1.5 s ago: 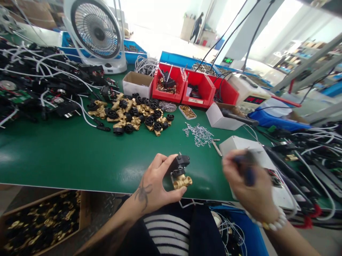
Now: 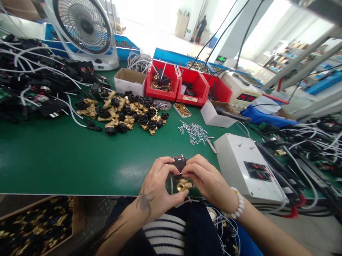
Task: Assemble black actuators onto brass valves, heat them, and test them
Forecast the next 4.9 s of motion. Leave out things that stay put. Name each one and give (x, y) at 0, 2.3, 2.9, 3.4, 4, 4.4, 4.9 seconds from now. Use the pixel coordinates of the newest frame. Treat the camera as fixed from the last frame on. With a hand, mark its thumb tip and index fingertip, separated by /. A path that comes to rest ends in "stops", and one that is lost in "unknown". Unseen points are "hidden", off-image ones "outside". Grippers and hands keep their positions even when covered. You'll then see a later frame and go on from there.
black actuator with brass valve attached: (181, 173) (180, 168) (180, 168) (180, 168) (180, 167) (176, 166) (179, 168)
dark rubber mallet: (228, 114) hidden (224, 166) (215, 169) (246, 166) (197, 174) (221, 147)
left hand: (180, 187)/(178, 174) (182, 181)/(175, 153) stops

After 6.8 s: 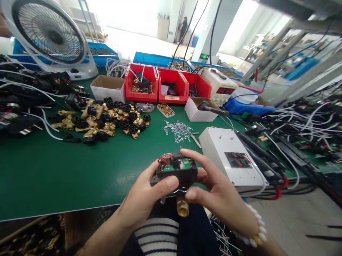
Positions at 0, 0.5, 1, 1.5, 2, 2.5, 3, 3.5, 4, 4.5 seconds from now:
black actuator with brass valve attached: (177, 178) (176, 182) (178, 189) (180, 193) (176, 185) (175, 179) (173, 178) (172, 175) (171, 176) (147, 187)
left hand: (178, 176)/(175, 158) (192, 199)/(176, 169) (195, 212)/(175, 172) (196, 217)/(176, 172) (172, 180)/(176, 166) (159, 164)/(175, 166) (157, 164)/(175, 166) (155, 162)/(167, 159) (153, 163)/(172, 165) (156, 177)/(171, 178)
right hand: (192, 181)/(188, 146) (218, 128)/(221, 136) (221, 126)/(220, 134) (219, 128)/(219, 135) (217, 130)/(220, 136) (217, 130)/(220, 135) (218, 132)/(219, 135) (216, 132)/(220, 135) (216, 133)/(219, 135) (215, 135)/(218, 135)

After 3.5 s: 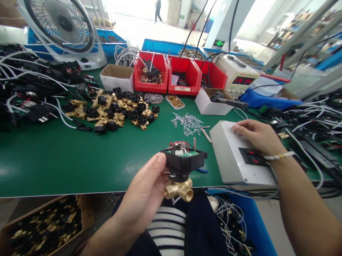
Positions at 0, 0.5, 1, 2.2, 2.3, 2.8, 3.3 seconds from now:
black actuator with brass valve attached: (183, 168) (181, 168) (159, 177) (175, 166) (176, 167) (181, 168) (179, 165)
left hand: (166, 153)/(178, 151) (163, 155)/(183, 157) (168, 168)/(185, 170) (170, 155)/(175, 149) (170, 155)/(176, 151) (168, 155)/(178, 153) (165, 152)/(177, 152)

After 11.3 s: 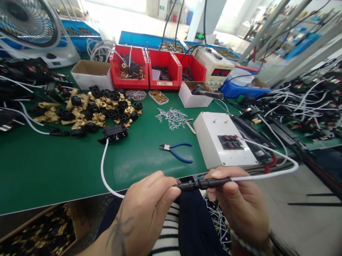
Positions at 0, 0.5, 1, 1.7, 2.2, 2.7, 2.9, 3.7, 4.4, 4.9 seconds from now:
black actuator with white cord: (115, 134) (115, 134) (115, 136) (160, 161) (165, 170) (160, 174) (164, 172) (141, 155) (143, 155) (144, 154)
brass valve with black round collar: hidden hidden hidden hidden hidden hidden hidden (66, 123) (150, 163) (173, 168)
white test cable with black connector: (275, 174) (272, 166) (246, 175) stops
left hand: (174, 185)/(177, 196) (172, 184)/(167, 208) (113, 130)/(106, 126) (164, 179)/(148, 136) (169, 192)/(151, 140) (165, 195)/(147, 144) (166, 191)/(156, 150) (99, 129)/(88, 126) (160, 174)/(151, 155) (149, 160)/(141, 144)
right hand: (228, 181)/(214, 176) (212, 180)/(201, 176) (214, 199)/(205, 196) (218, 115)/(215, 120) (220, 111)/(216, 121) (218, 113)/(219, 117) (212, 160)/(207, 120) (140, 160)/(145, 145) (156, 177)/(150, 153) (172, 180)/(167, 155)

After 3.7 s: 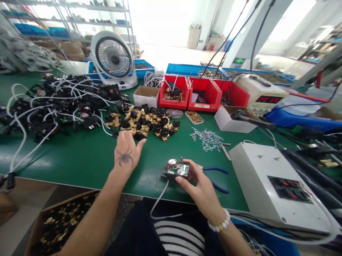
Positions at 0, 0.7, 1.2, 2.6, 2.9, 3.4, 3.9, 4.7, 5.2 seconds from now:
black actuator with white cord: (177, 171) (178, 170) (178, 170) (174, 165) (173, 166) (178, 167) (186, 176) (198, 192) (199, 191)
brass valve with black round collar: (127, 132) (196, 183) (219, 195) (201, 207) (202, 206) (205, 207) (209, 204) (220, 213) (221, 213)
left hand: (146, 139)/(138, 135) (210, 197)/(197, 175) (180, 177)/(176, 159) (160, 157)/(172, 147) (158, 157)/(169, 149) (160, 158)/(171, 150) (194, 195)/(177, 152) (207, 213)/(203, 189) (208, 211)/(192, 170)
right hand: (177, 176)/(180, 162) (201, 199)/(192, 172) (220, 208)/(211, 179) (205, 225)/(202, 190) (206, 227)/(203, 190) (219, 231)/(202, 191) (221, 210)/(203, 188) (223, 212)/(206, 189) (220, 211)/(207, 192)

